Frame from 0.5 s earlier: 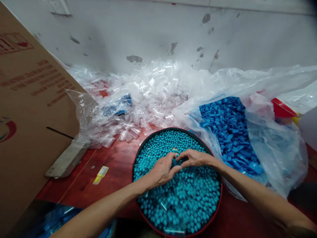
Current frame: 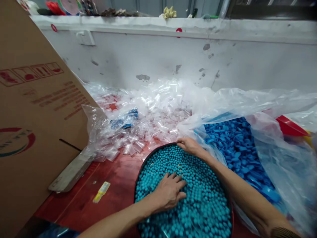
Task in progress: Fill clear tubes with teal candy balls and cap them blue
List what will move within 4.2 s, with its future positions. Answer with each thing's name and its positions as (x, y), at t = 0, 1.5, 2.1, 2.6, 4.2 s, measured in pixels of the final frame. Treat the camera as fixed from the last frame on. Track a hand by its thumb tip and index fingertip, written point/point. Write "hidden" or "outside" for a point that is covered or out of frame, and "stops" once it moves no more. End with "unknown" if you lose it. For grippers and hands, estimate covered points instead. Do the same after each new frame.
left hand: (186, 196)/(189, 184) (201, 208)/(200, 198) (198, 210)/(197, 200) (195, 192)/(195, 180) (229, 137)/(230, 138)
right hand: (179, 145)/(177, 146) (196, 162)/(189, 158) (198, 192)/(193, 186) (196, 187)/(191, 185) (237, 140)/(234, 137)

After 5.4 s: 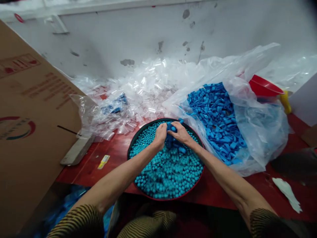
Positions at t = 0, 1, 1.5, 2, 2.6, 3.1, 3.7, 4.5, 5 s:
handful of blue caps: (171, 130) (154, 135) stops
clear tube of teal candy: hidden (156, 146) (155, 140) (143, 146) (148, 148) (145, 152) (144, 156) (146, 156) (142, 155)
blue cap: hidden hidden hidden (163, 131) (149, 140) (144, 145) (144, 146) (145, 149) (140, 148)
left hand: (166, 124)/(169, 125) (154, 149)/(158, 144) (158, 143)/(161, 137) (147, 141)/(149, 139) (152, 146)/(155, 138) (149, 146)/(152, 140) (149, 152)/(150, 139) (150, 153)/(153, 144) (146, 150)/(147, 144)
right hand: (168, 132)/(168, 125) (161, 151)/(161, 148) (163, 138)/(158, 138) (163, 134)/(162, 130) (156, 140)/(153, 140) (154, 149)/(152, 150) (149, 166)/(150, 139) (148, 166)/(149, 143) (145, 166)/(144, 142)

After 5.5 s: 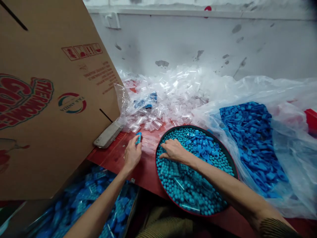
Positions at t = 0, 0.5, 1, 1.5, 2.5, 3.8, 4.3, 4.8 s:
clear tube of teal candy: hidden (170, 139) (171, 141) (178, 141) (183, 149) (180, 149) (182, 154) (181, 153)
blue cap: hidden hidden (193, 138) (190, 131) (191, 141) (182, 144) (182, 146) (181, 146)
left hand: (140, 143)/(140, 136) (170, 144)/(171, 139) (175, 138)/(172, 137) (180, 140)/(180, 138) (187, 149)/(188, 144) (183, 147)/(184, 141) (186, 151)/(186, 142) (185, 149)/(185, 144)
right hand: (160, 157)/(163, 150) (172, 139)/(170, 142) (193, 139)/(192, 138) (188, 133)/(190, 128) (191, 147)/(189, 142) (193, 143)/(189, 134) (179, 166)/(182, 141) (179, 160)/(181, 142)

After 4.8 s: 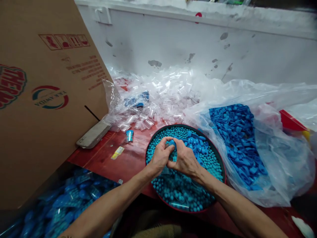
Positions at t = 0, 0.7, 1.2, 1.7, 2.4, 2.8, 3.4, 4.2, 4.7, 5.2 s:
clear tube of teal candy: (172, 151) (134, 144) (131, 143) stops
clear tube of teal candy: hidden hidden hidden (165, 145) (167, 141) (161, 141) (162, 143) (170, 147) stops
blue cap: (171, 143) (136, 140) stops
blue cap: hidden hidden hidden hidden hidden hidden (180, 134) (171, 141) (171, 140) (173, 142)
left hand: (175, 147)/(175, 142) (135, 141)/(135, 134) (156, 147)/(159, 141) (161, 148)/(165, 143) (168, 144)/(169, 138) (164, 142)/(164, 138) (167, 143)/(167, 139) (174, 146)/(173, 138) (174, 148)/(171, 135) (174, 153)/(173, 137)
right hand: (169, 158)/(172, 140) (165, 157)/(161, 147) (165, 152)/(161, 146) (170, 147)/(166, 146) (169, 146)/(163, 146) (181, 148)/(179, 150) (179, 138)/(178, 136) (176, 141)/(171, 138) (176, 141)/(172, 140) (177, 143)/(174, 145)

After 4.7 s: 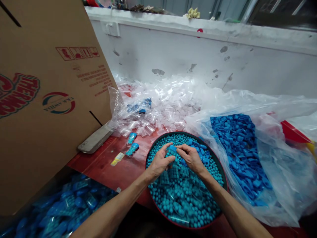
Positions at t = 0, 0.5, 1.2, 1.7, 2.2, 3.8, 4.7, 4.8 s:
clear tube of teal candy: (171, 156) (172, 157) (171, 160) (171, 160) (174, 161) (128, 147) stops
blue cap: (172, 149) (174, 151) (172, 155) (173, 156) (175, 155) (130, 143) stops
left hand: (175, 157)/(173, 143) (175, 162)/(175, 145) (174, 165)/(174, 146) (176, 163)/(175, 154) (178, 166)/(177, 147) (158, 151)/(162, 145) (172, 152)/(169, 150) (172, 152)/(170, 149)
right hand: (177, 150)/(173, 149) (179, 152)/(176, 153) (178, 158)/(175, 159) (182, 163)/(176, 153) (177, 155)/(174, 147) (176, 157)/(174, 158) (187, 157)/(185, 157) (188, 152)/(185, 152)

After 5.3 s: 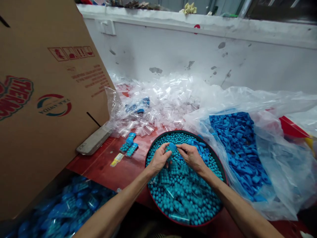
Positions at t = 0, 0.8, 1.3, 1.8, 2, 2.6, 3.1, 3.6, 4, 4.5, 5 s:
clear tube of teal candy: (169, 153) (171, 156) (172, 155) (172, 159) (172, 161) (142, 147) (141, 149) stops
clear tube of teal candy: hidden hidden hidden hidden hidden hidden (175, 154) (166, 153) (166, 156) (171, 156) (172, 156)
blue cap: (172, 147) (173, 152) (174, 149) (172, 150) (172, 153) (144, 144) stops
blue cap: hidden hidden hidden hidden hidden hidden hidden hidden (186, 143) (176, 149) (178, 149)
left hand: (173, 152)/(172, 144) (175, 155)/(175, 149) (176, 156)/(174, 145) (177, 155)/(176, 150) (176, 156)/(176, 153) (147, 145)/(149, 138) (177, 158)/(178, 154) (171, 151)/(168, 149) (172, 154)/(170, 150) (176, 156)/(176, 148) (178, 154)/(178, 148)
right hand: (178, 150)/(174, 148) (180, 156)/(176, 156) (179, 151)/(175, 146) (170, 168)/(172, 147) (170, 169)/(171, 147) (174, 178)/(169, 164) (177, 152)/(180, 160) (191, 156)/(189, 154) (185, 147)/(184, 148) (180, 145)/(183, 147) (182, 154)/(179, 148)

